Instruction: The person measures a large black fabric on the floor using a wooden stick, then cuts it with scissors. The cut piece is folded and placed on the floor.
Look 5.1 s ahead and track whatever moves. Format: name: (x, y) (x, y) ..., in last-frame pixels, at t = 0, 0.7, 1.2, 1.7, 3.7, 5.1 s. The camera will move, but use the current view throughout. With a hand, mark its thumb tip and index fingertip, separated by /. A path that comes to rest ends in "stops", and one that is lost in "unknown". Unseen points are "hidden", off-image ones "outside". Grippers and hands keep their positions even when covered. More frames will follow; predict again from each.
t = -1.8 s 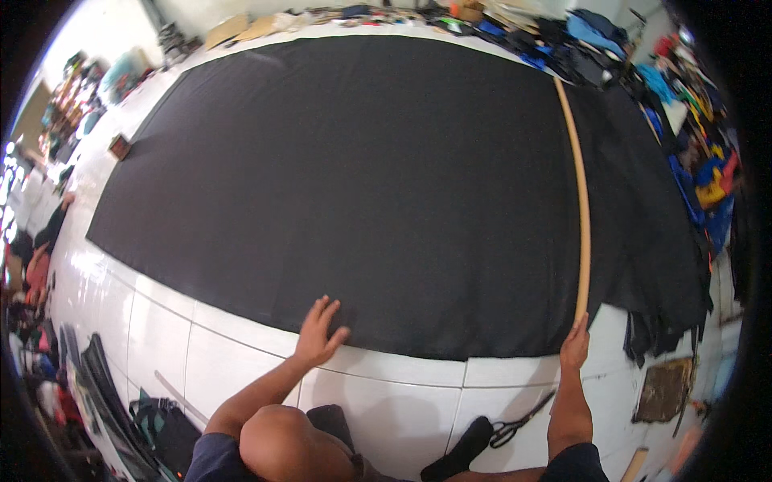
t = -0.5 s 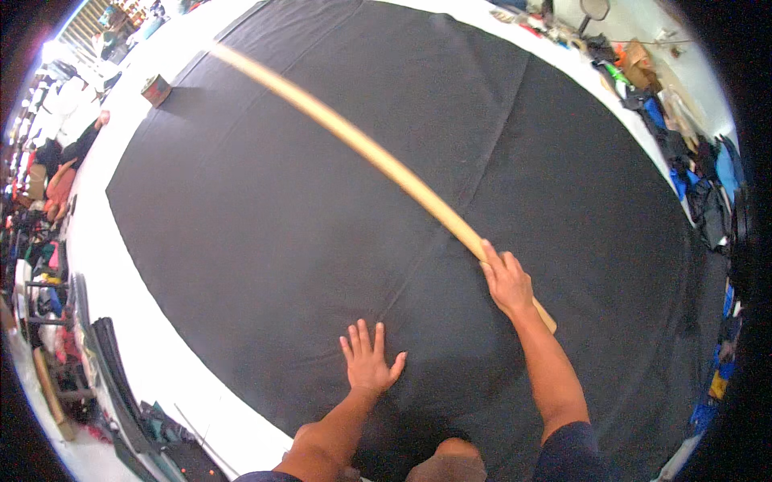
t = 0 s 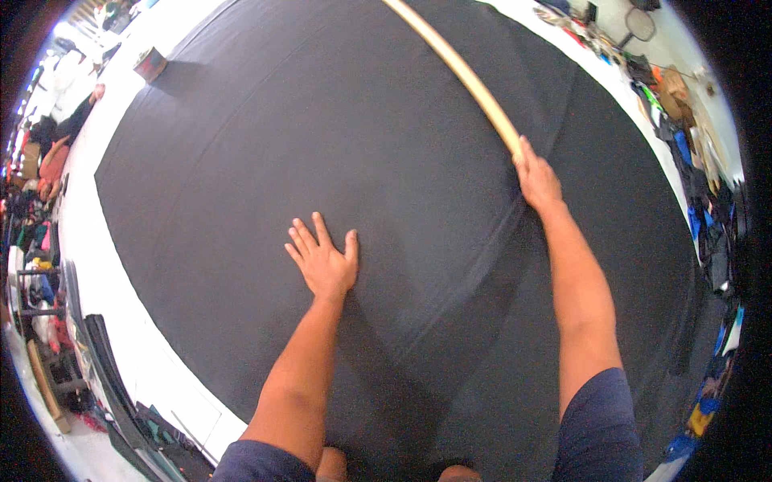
long wooden stick: (461, 69) outside (437, 171) (527, 257) (587, 439) (233, 405)
large black fabric: (398, 229) (398, 229) (398, 229) (398, 229) (492, 363) (474, 443)
right hand: (517, 159)/(523, 138) (405, 39)/(409, 27) (539, 360)/(548, 340) (530, 412)/(545, 398) outside outside

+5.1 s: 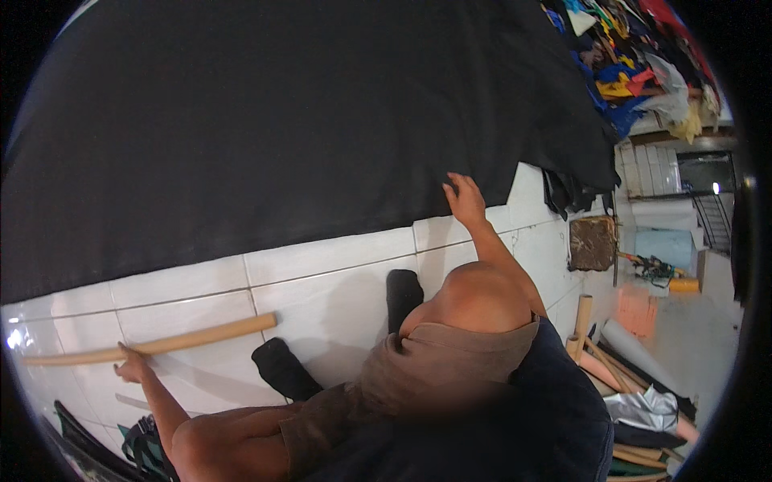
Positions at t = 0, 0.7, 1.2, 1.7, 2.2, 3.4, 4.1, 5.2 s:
long wooden stick: (157, 346) (140, 363) stops
black scissors: (496, 250) (496, 250) (496, 250) (496, 250) (496, 250) (496, 250) (509, 246) (476, 231)
large black fabric: (314, 120) (314, 120) (314, 120) (220, 99) (257, 80) (348, 123) (348, 123) (359, 131)
left hand: (123, 336)/(115, 355) (179, 252)/(148, 241) (192, 253)/(151, 241) (156, 247)/(160, 255) (166, 249)/(169, 253) (180, 229)/(175, 218) (371, 221)/(356, 186) (390, 230)/(391, 220)
right hand: (438, 189)/(444, 176) (413, 222)/(421, 198) (383, 242)/(380, 221) (400, 223)/(398, 216) (401, 222)/(399, 216) (471, 294)/(478, 293) (454, 312)/(456, 309) (405, 280)/(409, 291)

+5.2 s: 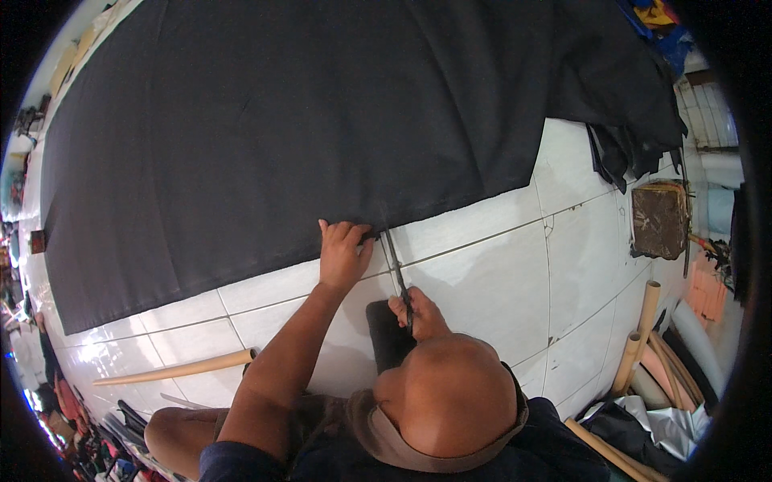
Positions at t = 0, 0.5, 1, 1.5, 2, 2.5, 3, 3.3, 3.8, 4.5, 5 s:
black scissors: (399, 280) (399, 276) (390, 272) (389, 276) (387, 270) (381, 247) (373, 228) (368, 221) (362, 191) (351, 160) (344, 129)
large black fabric: (338, 120) (339, 119) (334, 114) (333, 113) (330, 116) (330, 110) (330, 80) (335, 104) (337, 100) (339, 89) (349, 79)
left hand: (368, 241)/(367, 230) (369, 243)/(369, 230) (366, 242)/(366, 232) (366, 241)/(367, 232) (368, 240)/(370, 236) (368, 242)/(369, 238) (365, 270)/(362, 236) (363, 273)/(362, 239) (363, 277)/(361, 240) (365, 277)/(362, 238) (388, 272)/(373, 226)
right hand: (390, 300)/(401, 309) (393, 301)/(402, 307) (389, 303)/(403, 308) (387, 305)/(398, 313) (387, 299)/(399, 308) (378, 278)/(393, 287) (367, 261)/(383, 270) (366, 252)/(381, 262) (356, 221)/(373, 239) (338, 185)/(360, 205) (334, 160)/(353, 184)

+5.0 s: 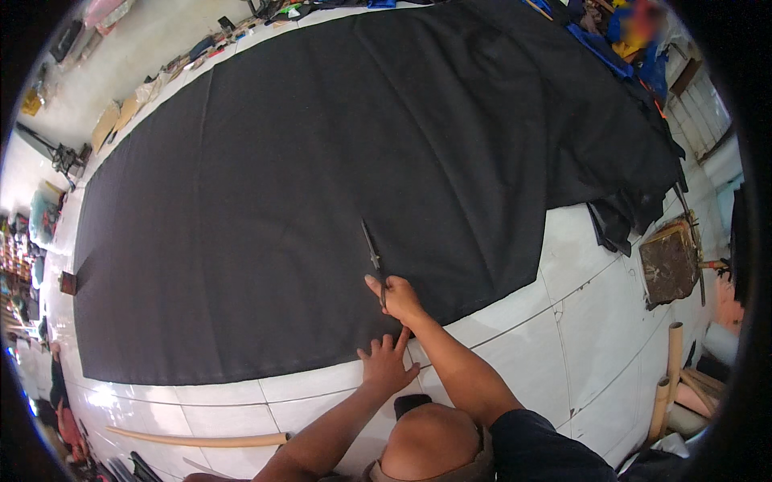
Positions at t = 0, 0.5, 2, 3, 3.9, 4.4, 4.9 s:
black scissors: (375, 260) (354, 216) (331, 130) (313, 64) (310, 64) (297, 35) (293, 23)
left hand: (415, 371)/(402, 332) (413, 379)/(408, 341) (361, 217)/(332, 199) (372, 243)/(344, 228) (303, 103)/(285, 96) (308, 109)/(288, 102) (312, 115)/(291, 109)
right hand: (367, 277)/(383, 297) (351, 233)/(368, 254) (329, 165)/(343, 183) (311, 92)/(324, 106) (311, 94)/(324, 105) (300, 57)/(310, 68) (295, 40)/(304, 47)

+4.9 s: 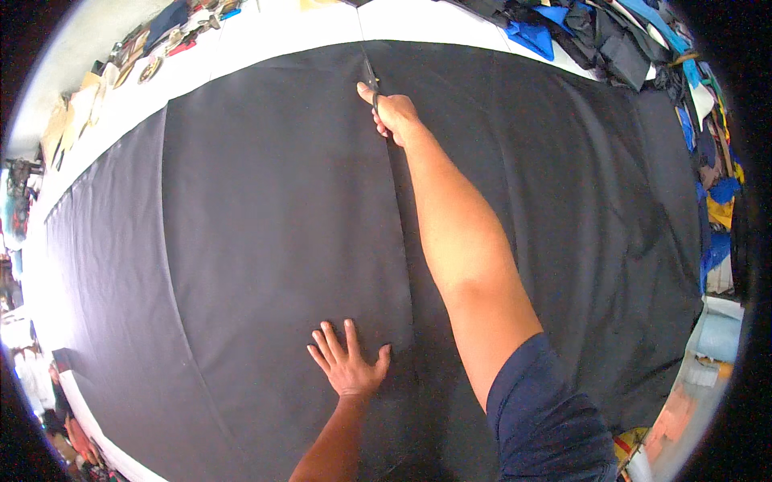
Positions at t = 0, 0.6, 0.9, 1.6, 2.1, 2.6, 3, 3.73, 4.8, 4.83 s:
black scissors: (373, 82) (371, 69) (368, 73) (495, 428) (514, 461) outside outside stops
large black fabric: (519, 241) (519, 241) (519, 241) (519, 241) (519, 241) (519, 241) (528, 452) hidden hidden hidden
right hand: (356, 90)/(375, 115) (354, 70)/(369, 101) (352, 78)/(367, 102) (471, 434)/(498, 429) (486, 455)/(501, 444) outside outside unknown

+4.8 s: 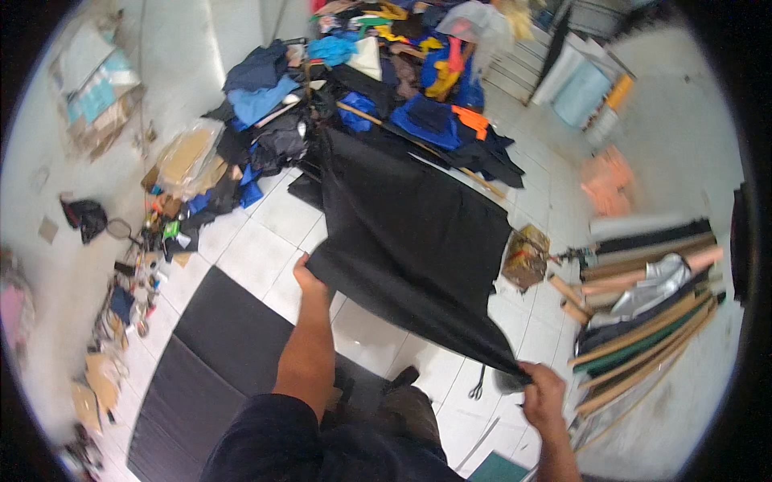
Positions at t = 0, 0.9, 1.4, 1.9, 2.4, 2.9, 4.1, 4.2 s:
large black fabric: (410, 241) (330, 374) (258, 423) (229, 457) outside outside outside outside
left hand: (309, 253)/(322, 248) (166, 427)/(177, 421) outside outside outside outside unknown
right hand: (527, 387)/(521, 366) outside outside outside outside outside unknown

